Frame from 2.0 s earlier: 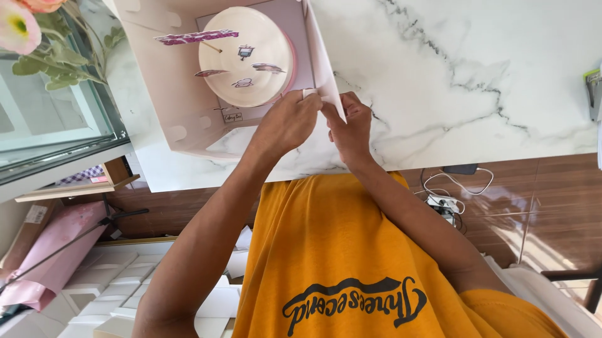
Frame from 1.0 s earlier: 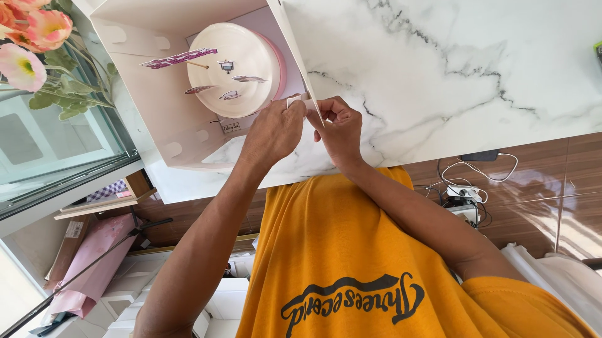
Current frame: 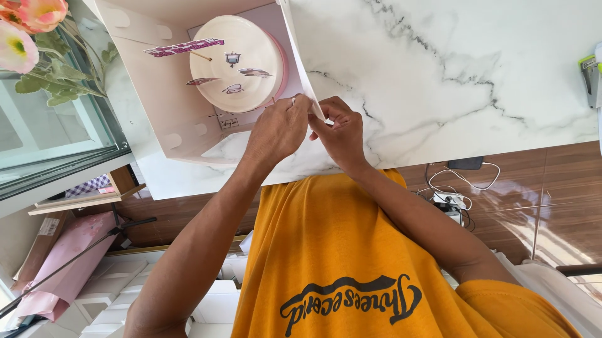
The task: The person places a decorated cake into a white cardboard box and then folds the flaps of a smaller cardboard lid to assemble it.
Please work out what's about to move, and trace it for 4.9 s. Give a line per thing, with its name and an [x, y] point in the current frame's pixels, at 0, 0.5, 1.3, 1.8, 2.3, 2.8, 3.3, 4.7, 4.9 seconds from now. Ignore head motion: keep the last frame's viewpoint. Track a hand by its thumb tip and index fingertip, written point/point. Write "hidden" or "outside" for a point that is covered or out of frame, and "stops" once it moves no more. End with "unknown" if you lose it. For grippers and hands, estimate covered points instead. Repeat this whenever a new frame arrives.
tall white cardboard cake box: [213, 73] [215, 76] [218, 76] [220, 76] [235, 65] [230, 67] [224, 69] [211, 92] [212, 91]
left hand: [304, 110]/[299, 114] [304, 107]/[302, 113] [306, 109]/[303, 114] [302, 105]/[307, 123] [314, 105]/[306, 106] [313, 110]/[294, 99] [315, 118]/[300, 102] [304, 137]/[284, 130] [304, 135]/[286, 132]
right hand: [308, 116]/[306, 111] [310, 118]/[307, 109] [319, 127]/[306, 112] [321, 125]/[308, 112] [322, 118]/[315, 110] [324, 111]/[314, 100] [322, 113]/[313, 112] [312, 121]/[306, 126] [314, 121]/[308, 125]

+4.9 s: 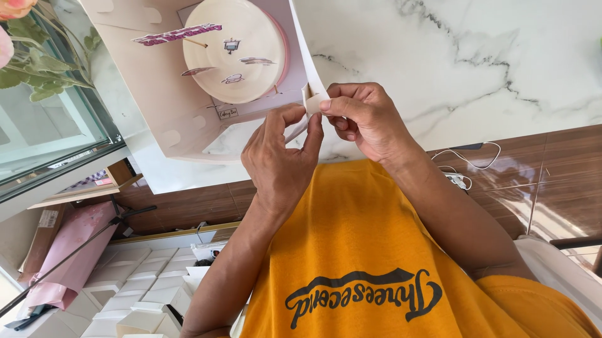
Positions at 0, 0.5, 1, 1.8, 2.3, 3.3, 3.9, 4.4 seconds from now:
tall white cardboard cake box: [214, 70] [214, 68] [214, 66] [213, 67] [215, 70] [214, 69] [228, 61] [235, 65]
left hand: [316, 117]/[298, 115] [316, 116]/[304, 117] [314, 120]/[306, 110] [315, 120]/[307, 104] [302, 114]/[287, 100] [297, 109]/[298, 104] [165, 132]/[157, 137] [214, 169]/[180, 145]
right hand: [328, 102]/[320, 106] [330, 103]/[323, 109] [330, 97]/[330, 106] [321, 97]/[320, 103] [318, 98]/[316, 106] [305, 107]/[317, 112] [327, 93]/[349, 105] [309, 142]/[305, 89]

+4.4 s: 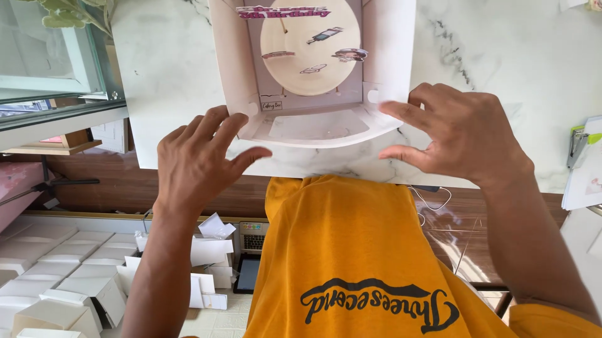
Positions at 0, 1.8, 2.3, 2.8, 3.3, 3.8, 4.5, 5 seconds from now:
shallow white cardboard lid: hidden outside outside outside [189, 177] [151, 227] [179, 218] [213, 239]
left hand: [267, 153]/[239, 119] outside outside outside [224, 209]/[241, 202] [151, 265]/[147, 248] [133, 244]/[157, 213] [174, 257]/[163, 228]

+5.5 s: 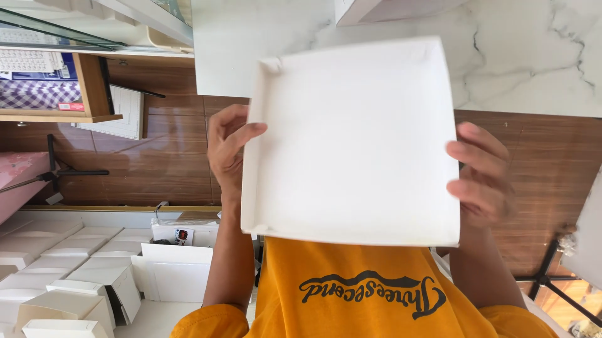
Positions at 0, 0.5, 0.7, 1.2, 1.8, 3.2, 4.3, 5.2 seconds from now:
shallow white cardboard lid: [351, 146] [364, 121] [354, 120] [381, 121] [388, 119] [353, 137] outside outside
left hand: [278, 140]/[267, 123] [263, 138]/[258, 142] [262, 135]/[248, 130] [293, 152]/[276, 128] [299, 156]/[282, 128] [272, 131]/[277, 154] [537, 62]/[569, 57] outside
right hand: [422, 184]/[449, 177] [443, 191]/[472, 195] [432, 185]/[463, 182] [446, 142]/[470, 97] [451, 136]/[471, 91] [428, 107]/[424, 91] outside outside

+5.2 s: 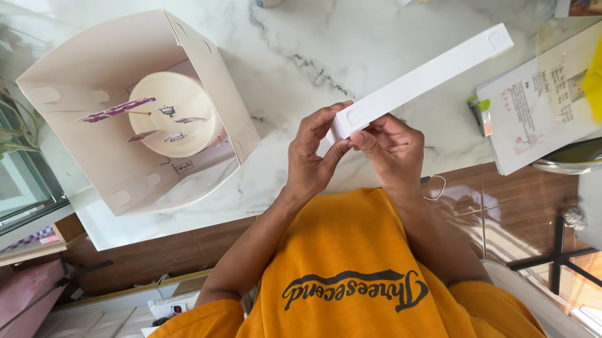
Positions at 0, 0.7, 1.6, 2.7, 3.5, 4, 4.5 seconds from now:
shallow white cardboard lid: [421, 83] [392, 120] [376, 124] [366, 130] [380, 130] [370, 138] [360, 145]
left hand: [351, 145]/[334, 112] [337, 162]/[332, 148] [319, 172]/[316, 168] [312, 163]/[303, 165] [358, 75]/[354, 65] [344, 91]/[346, 84] [320, 94]/[318, 97]
right hand: [360, 136]/[356, 123] [345, 158]/[339, 151] [328, 168]/[328, 173] [311, 182]/[317, 183] [360, 112]/[357, 107] [353, 87]/[353, 88] [328, 95]/[325, 98]

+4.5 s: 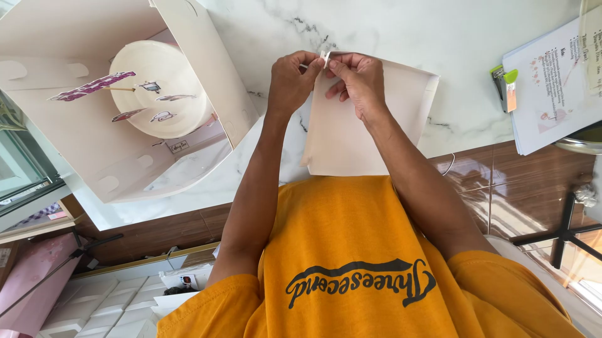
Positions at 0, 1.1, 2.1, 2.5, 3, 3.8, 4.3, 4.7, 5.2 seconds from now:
shallow white cardboard lid: [369, 116] [360, 119] [346, 60] [337, 67] [347, 63] [344, 69] [347, 74] [336, 77] [327, 97]
left hand: [324, 58]/[322, 62] [310, 52]/[306, 82] [393, 132]/[387, 129] [381, 126]/[378, 125] [378, 134]/[363, 135] [382, 134]/[374, 135] [378, 139]/[370, 141] [375, 138]/[369, 139] [379, 149]/[379, 150]
right hand: [332, 59]/[329, 63] [383, 73]/[381, 65] [423, 96]/[424, 85] [388, 122]/[385, 124] [386, 122]/[381, 130] [382, 134]/[379, 141] [387, 137]/[382, 142] [389, 124]/[386, 125] [386, 115]/[386, 101]

